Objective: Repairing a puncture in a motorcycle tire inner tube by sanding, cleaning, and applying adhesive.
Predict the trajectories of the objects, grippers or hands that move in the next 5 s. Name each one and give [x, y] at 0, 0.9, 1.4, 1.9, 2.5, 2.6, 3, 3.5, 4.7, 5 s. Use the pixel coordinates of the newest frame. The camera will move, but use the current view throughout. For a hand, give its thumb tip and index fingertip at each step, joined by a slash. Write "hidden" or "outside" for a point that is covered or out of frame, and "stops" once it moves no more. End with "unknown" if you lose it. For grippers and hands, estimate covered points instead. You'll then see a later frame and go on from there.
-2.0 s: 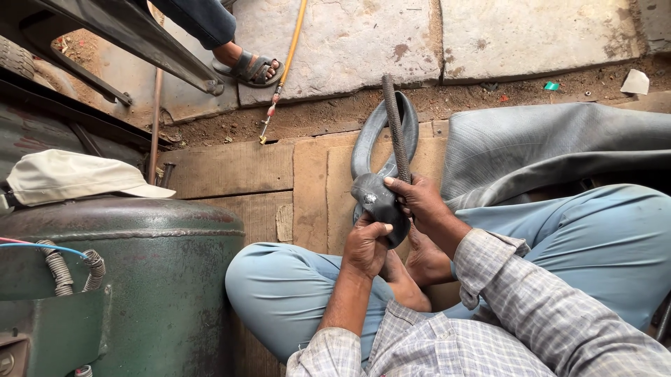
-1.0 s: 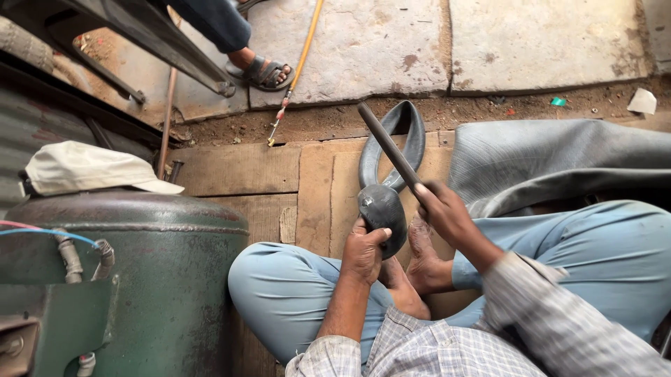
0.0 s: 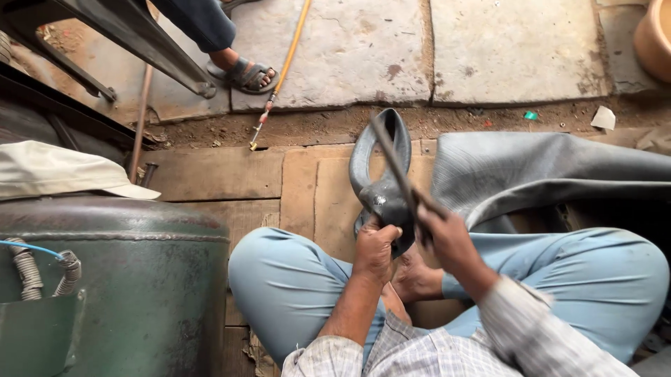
black rubber inner tube: [382, 186] [387, 184] [390, 187] [395, 188] [385, 191] [389, 186] [386, 189] [388, 187] [394, 187] [394, 190]
long metal file: [402, 180] [425, 230] [430, 236] [433, 247] [411, 206] [411, 166] [411, 215] [418, 213] [423, 172] [424, 244]
left hand: [399, 231]/[400, 209] [405, 229]/[406, 208] [406, 232]/[408, 205] [407, 228]/[409, 213] [406, 233]/[409, 211] [406, 230]/[409, 212] [404, 229]/[406, 205] [406, 230]/[408, 203] [417, 226]/[419, 214] [411, 228]/[413, 216]
right hand: [421, 216]/[412, 200] [450, 269]/[442, 242] [454, 273]/[446, 249] [456, 288]/[448, 263] [433, 247]/[426, 227] [429, 215]/[425, 199] [435, 253]/[429, 229] [440, 249]/[432, 228] [442, 216]/[441, 191] [448, 280]/[443, 255]

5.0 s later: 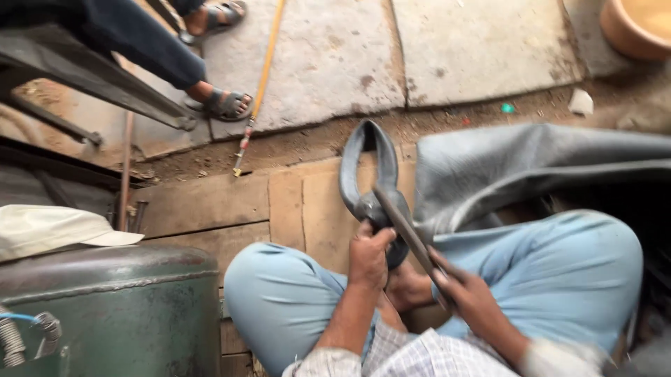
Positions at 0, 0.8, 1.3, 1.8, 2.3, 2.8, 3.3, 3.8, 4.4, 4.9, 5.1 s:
long metal file: [411, 243] [402, 195] [392, 187] [400, 184] [401, 181] [399, 178] [397, 178] [391, 181] [434, 261] [421, 236] [406, 235]
right hand: [438, 276]/[430, 251] [429, 236]/[423, 214] [412, 225]/[409, 203] [423, 225]/[419, 200] [420, 219]/[418, 195] [417, 217]/[412, 195] [414, 219]/[411, 197] [411, 219]/[405, 197] [462, 292]/[452, 269] [451, 270]/[443, 246] [431, 266]/[424, 242]

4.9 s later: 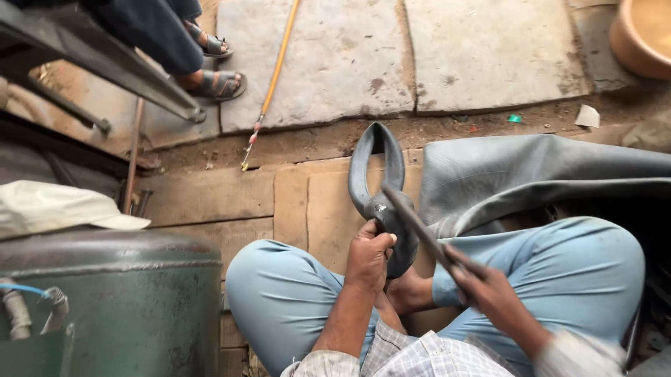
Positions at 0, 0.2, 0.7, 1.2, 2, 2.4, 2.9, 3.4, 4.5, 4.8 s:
long metal file: [426, 239] [410, 237] [416, 252] [414, 254] [394, 180] [392, 214] [398, 224] [405, 246] hidden hidden
left hand: [393, 237]/[395, 223] [394, 239]/[396, 223] [388, 242]/[392, 217] [385, 241]/[386, 216] [387, 243]/[391, 216] [387, 245]/[391, 222] [389, 244]/[393, 220] [390, 241]/[394, 226] [385, 255]/[393, 232] [363, 247]/[368, 232]
right hand: [455, 273]/[447, 249] [434, 268]/[428, 245] [442, 287]/[434, 263] [445, 290]/[436, 268] [417, 220]/[411, 195] [412, 244]/[406, 226] [423, 258]/[417, 236] [429, 276]/[421, 252] [632, 219]/[626, 228] [658, 267]/[666, 286]

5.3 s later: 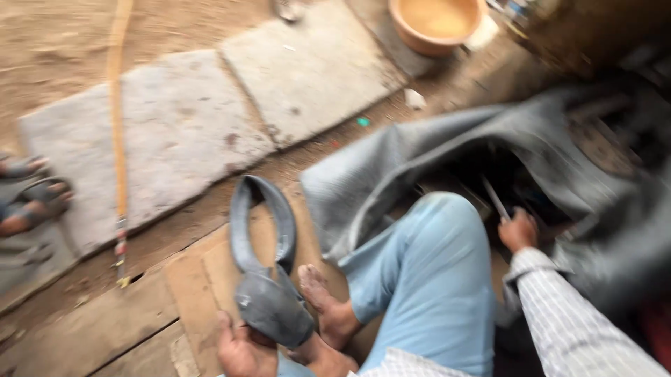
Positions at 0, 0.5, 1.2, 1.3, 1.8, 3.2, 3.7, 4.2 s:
left hand: [220, 316]/[259, 296] [236, 301]/[255, 288] [241, 289]/[258, 280] [238, 290]/[258, 281] [241, 291]/[258, 283] [231, 296]/[254, 284] [230, 300]/[253, 289] [235, 294]/[256, 282]
right hand: [500, 217]/[514, 207] [409, 181]/[407, 176] [290, 279]/[291, 276] [291, 283]/[291, 280] [291, 282]/[290, 284] unknown

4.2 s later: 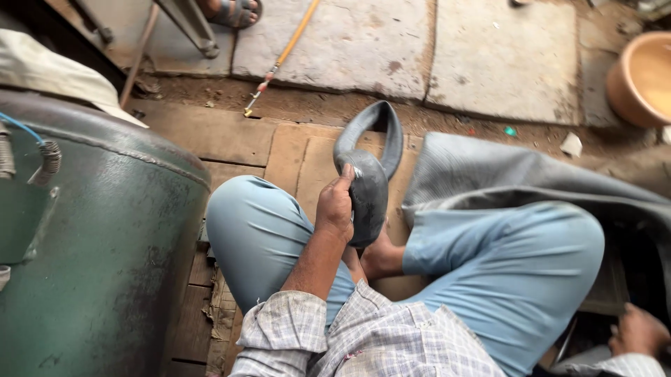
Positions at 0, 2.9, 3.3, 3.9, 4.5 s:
black rubber inner tube: [367, 170] hidden [372, 176] [395, 175] [392, 175]
red and silver adhesive tube: hidden [629, 297] [642, 295] [634, 224] outside
round blue patch: hidden hidden hidden [619, 198] [656, 230]
small lidded repair kit box: hidden [598, 281] [594, 276] [636, 264] hidden
right hand: [638, 304]/[634, 300] [620, 289]/[626, 296] [634, 286]/[631, 291] [599, 213]/[599, 213] [655, 219]/[654, 226]

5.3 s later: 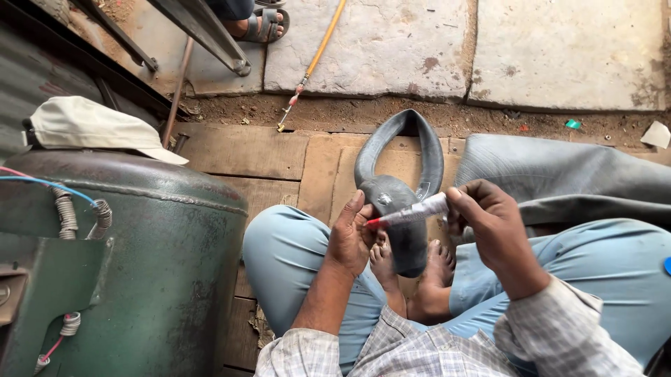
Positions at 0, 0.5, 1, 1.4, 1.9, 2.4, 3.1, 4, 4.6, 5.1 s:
red and silver adhesive tube: [411, 213] [408, 194] [394, 205] [391, 206] [391, 196] [396, 204] [401, 205] [447, 170] [434, 177] [439, 171]
left hand: [354, 193]/[387, 203] [364, 194]/[384, 209] [365, 194]/[382, 202] [367, 194]/[377, 203] [368, 190]/[376, 200] [374, 194]/[392, 194] [377, 197]/[395, 200] [358, 187]/[384, 188] [363, 186]/[388, 193] [362, 188]/[388, 193]
right hand: [455, 193]/[454, 200] [447, 173]/[446, 189] [418, 201]/[428, 204] [412, 217]/[414, 203] [419, 195]/[428, 193] [423, 212]/[422, 200] [474, 178]/[461, 173] [438, 183]/[437, 184] [422, 191]/[423, 190] [426, 187]/[429, 187]

